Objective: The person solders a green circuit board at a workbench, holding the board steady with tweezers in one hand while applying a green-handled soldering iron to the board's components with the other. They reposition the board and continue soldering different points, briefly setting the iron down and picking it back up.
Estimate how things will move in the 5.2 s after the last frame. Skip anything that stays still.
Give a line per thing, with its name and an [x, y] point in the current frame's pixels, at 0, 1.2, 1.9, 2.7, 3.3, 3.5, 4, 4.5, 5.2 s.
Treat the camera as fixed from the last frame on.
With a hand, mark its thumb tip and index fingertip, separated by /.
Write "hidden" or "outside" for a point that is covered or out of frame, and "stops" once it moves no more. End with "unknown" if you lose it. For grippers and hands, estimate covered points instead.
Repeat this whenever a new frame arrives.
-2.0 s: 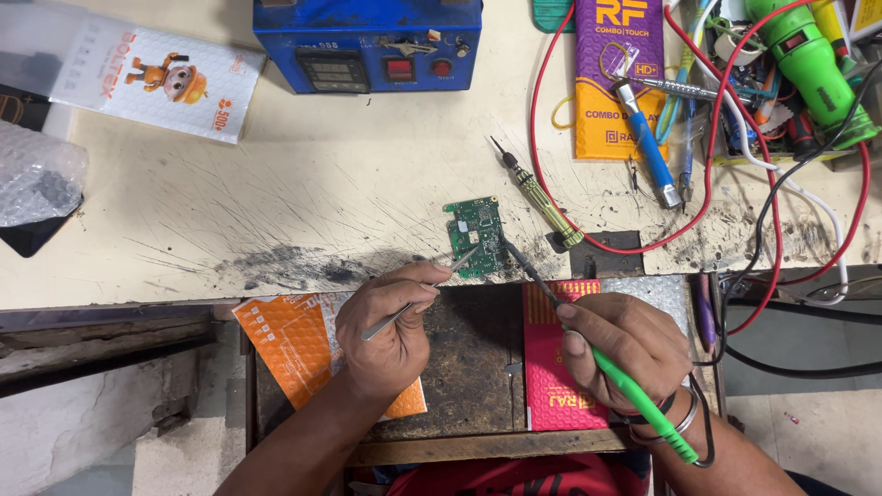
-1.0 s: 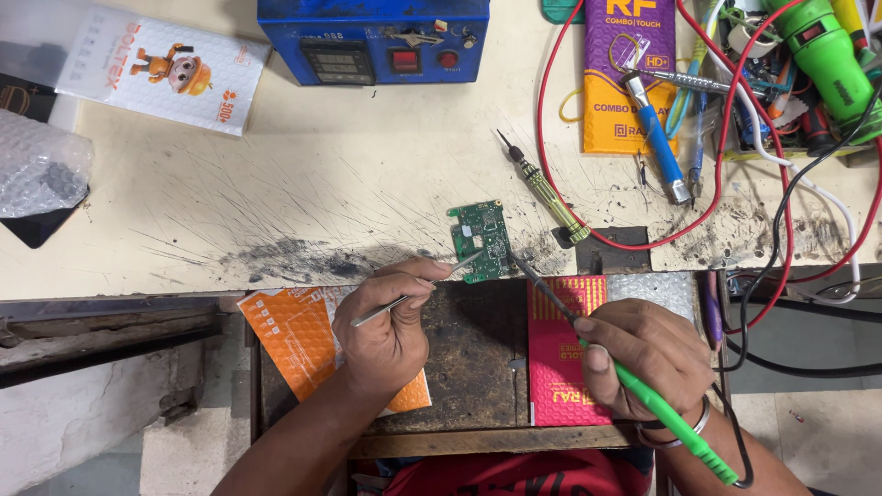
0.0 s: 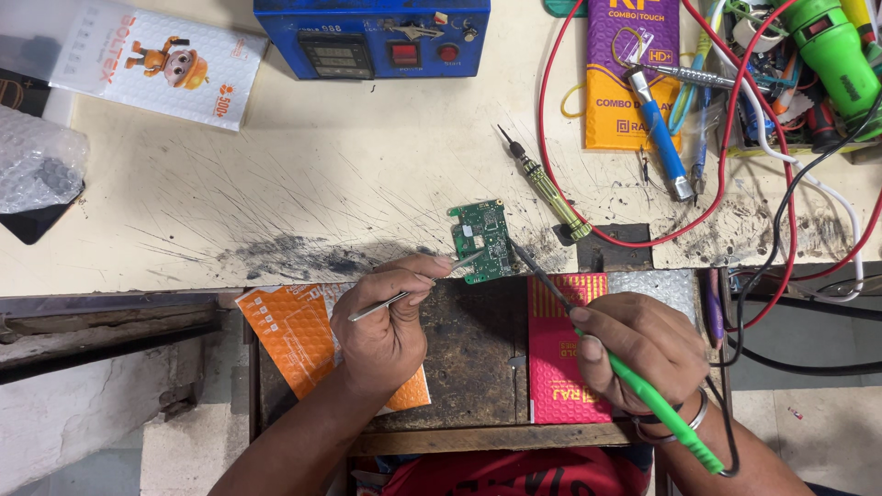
right hand: [584, 324]/[589, 313] [578, 323]/[584, 312] [571, 319]/[576, 309] stops

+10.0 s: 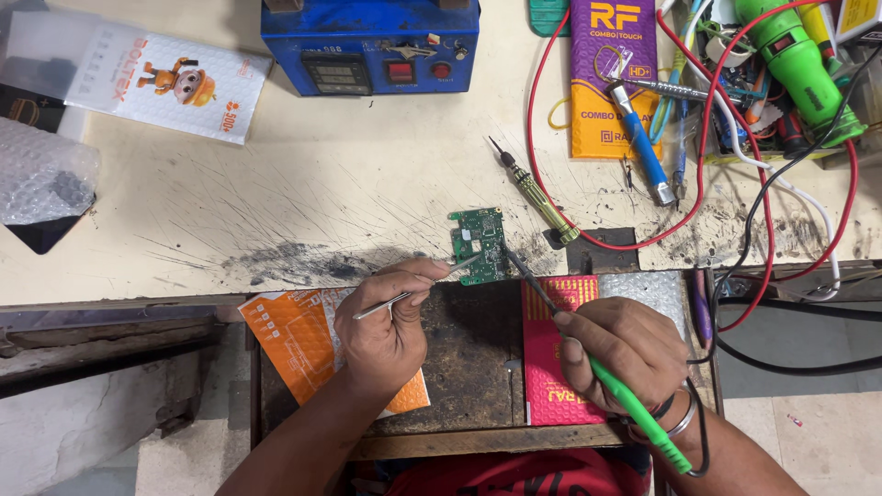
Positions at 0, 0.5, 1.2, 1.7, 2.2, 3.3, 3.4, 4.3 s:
green-handled soldering iron: [601, 371] [600, 369] [603, 373] [603, 372] [601, 369] [603, 323] [599, 307] [661, 231]
metal tweezers: [416, 288] [417, 288] [418, 287] [418, 287] [418, 285] [402, 277] [396, 275] [416, 268]
left hand: [424, 280]/[424, 280] [425, 279]/[422, 278] [423, 278]/[421, 280] [424, 278]/[421, 278] [423, 276]/[421, 278] [406, 273]/[405, 268] [400, 273]/[400, 269] [424, 259]/[423, 255]
right hand: [568, 323]/[567, 315] [567, 325]/[566, 316] [566, 327]/[567, 318] [564, 328]/[569, 318] [564, 323]/[565, 314] [573, 293]/[577, 284] [571, 287]/[575, 275] [641, 222]/[638, 211]

